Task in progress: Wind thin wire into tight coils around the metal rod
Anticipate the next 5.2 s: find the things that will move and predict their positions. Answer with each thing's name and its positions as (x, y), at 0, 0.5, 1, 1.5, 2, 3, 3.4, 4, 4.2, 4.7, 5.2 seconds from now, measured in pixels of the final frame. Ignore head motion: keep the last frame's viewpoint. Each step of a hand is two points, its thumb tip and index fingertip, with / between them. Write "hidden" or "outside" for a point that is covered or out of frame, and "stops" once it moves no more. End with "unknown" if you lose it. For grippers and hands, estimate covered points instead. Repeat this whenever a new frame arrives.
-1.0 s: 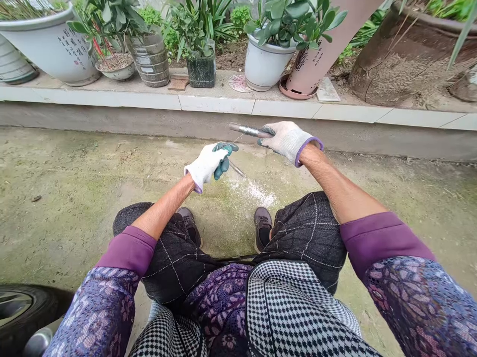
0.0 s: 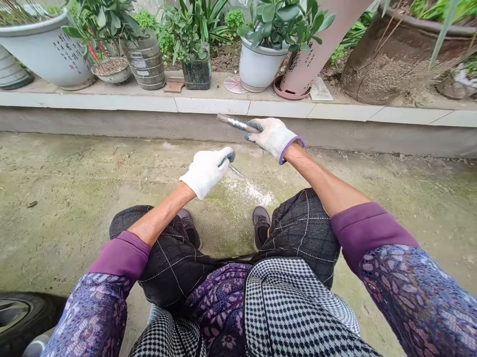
rod with wire coil: (247, 128) (252, 127) (252, 138) (263, 119) (274, 119) (254, 179) (250, 150) (252, 169) (253, 180) (250, 150) (233, 138)
thin silver wire: (231, 135) (240, 135) (239, 141) (249, 131) (253, 131) (238, 176) (242, 153) (236, 171) (240, 180) (237, 149) (221, 131)
left hand: (224, 162)/(231, 163) (228, 172)/(237, 168) (246, 153)/(248, 156) (244, 159)/(248, 165) (241, 161)/(245, 162) (220, 169)/(227, 169) (233, 172)/(243, 172) (226, 175)/(233, 175) (227, 178)/(235, 178) (233, 157)/(237, 159) (219, 125)/(223, 131)
right hand: (248, 139)/(246, 133) (250, 142)/(251, 138) (252, 150)/(251, 146) (260, 136)/(261, 134) (268, 133)/(267, 129) (261, 186)/(261, 185) (254, 158)/(254, 155) (253, 179)/(248, 179) (256, 187)/(257, 184) (252, 159)/(251, 157) (232, 140)/(233, 144)

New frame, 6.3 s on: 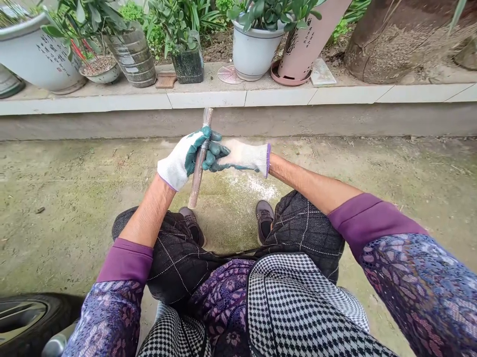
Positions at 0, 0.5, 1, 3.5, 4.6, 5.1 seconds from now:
rod with wire coil: (200, 157) (203, 162) (219, 171) hidden (217, 174) hidden
thin silver wire: (204, 147) (225, 142) (231, 163) hidden (227, 161) (204, 148)
left hand: (211, 124)/(222, 137) (222, 156)/(221, 157) (231, 182)/(230, 178) unknown
right hand: (214, 166)/(217, 161) (237, 153)/(232, 158) (236, 153)/(231, 158) unknown

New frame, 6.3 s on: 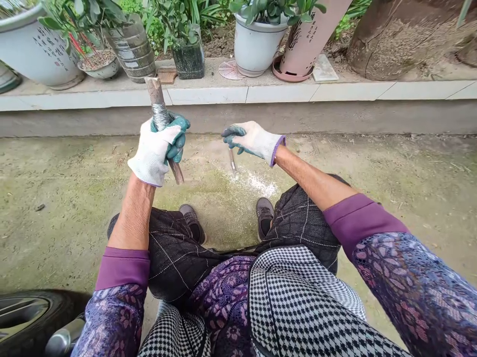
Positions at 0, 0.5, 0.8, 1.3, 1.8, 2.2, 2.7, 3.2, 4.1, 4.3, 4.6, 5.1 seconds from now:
rod with wire coil: (165, 131) (178, 140) (186, 143) (179, 141) (206, 156) (200, 146) (217, 163) (213, 159) (205, 153) (210, 164) (205, 148) (207, 165)
thin silver wire: (195, 131) (177, 125) (189, 129) (202, 135) (216, 153) (210, 140) (229, 159) (206, 143) (213, 150) (226, 161) (214, 141) (222, 163)
left hand: (190, 123)/(183, 126) (200, 137)/(194, 136) (207, 140)/(203, 138) (196, 122)/(198, 121) (211, 160)/(214, 161) (211, 148)/(213, 149) (222, 166)/(222, 167) unknown
right hand: (227, 143)/(221, 138) (196, 153)/(192, 151) (211, 152)/(204, 141) (216, 149)/(213, 155) (229, 157)/(228, 159) (222, 151)/(222, 157) (236, 149)/(235, 154) (220, 162)/(223, 167) (221, 159)/(225, 163) (227, 154)/(230, 159) (222, 144)/(225, 148) (224, 156)/(229, 160)

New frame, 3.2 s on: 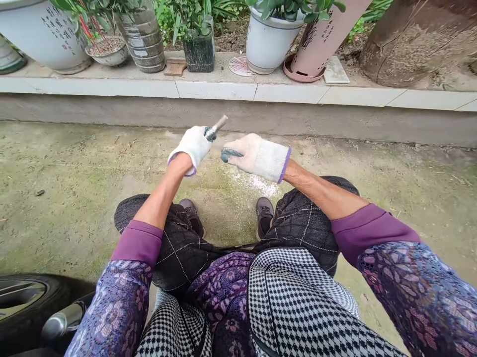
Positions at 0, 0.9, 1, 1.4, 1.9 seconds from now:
rod with wire coil: (217, 155) (210, 148) (214, 159) (212, 142) (211, 160)
thin silver wire: (214, 137) (219, 145) (231, 156) (221, 136) (227, 158)
right hand: (226, 157)/(229, 163) (227, 154)/(231, 159) (233, 150)/(236, 155) (230, 139)/(232, 143) (231, 151)/(236, 156)

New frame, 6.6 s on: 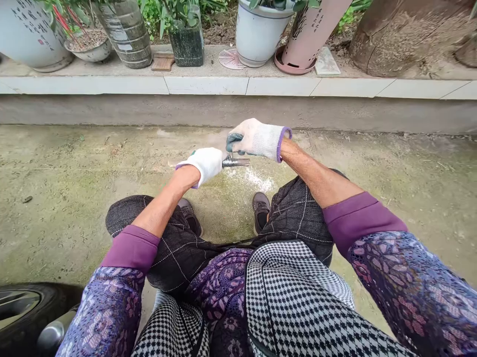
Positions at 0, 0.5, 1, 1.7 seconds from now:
rod with wire coil: (213, 164) (200, 137) (186, 127) (174, 119)
thin silver wire: (230, 160) (210, 126) (209, 126) (171, 106)
left hand: (219, 165)/(220, 167) (216, 140)/(219, 133) (211, 127)/(211, 123) (202, 121)/(201, 121)

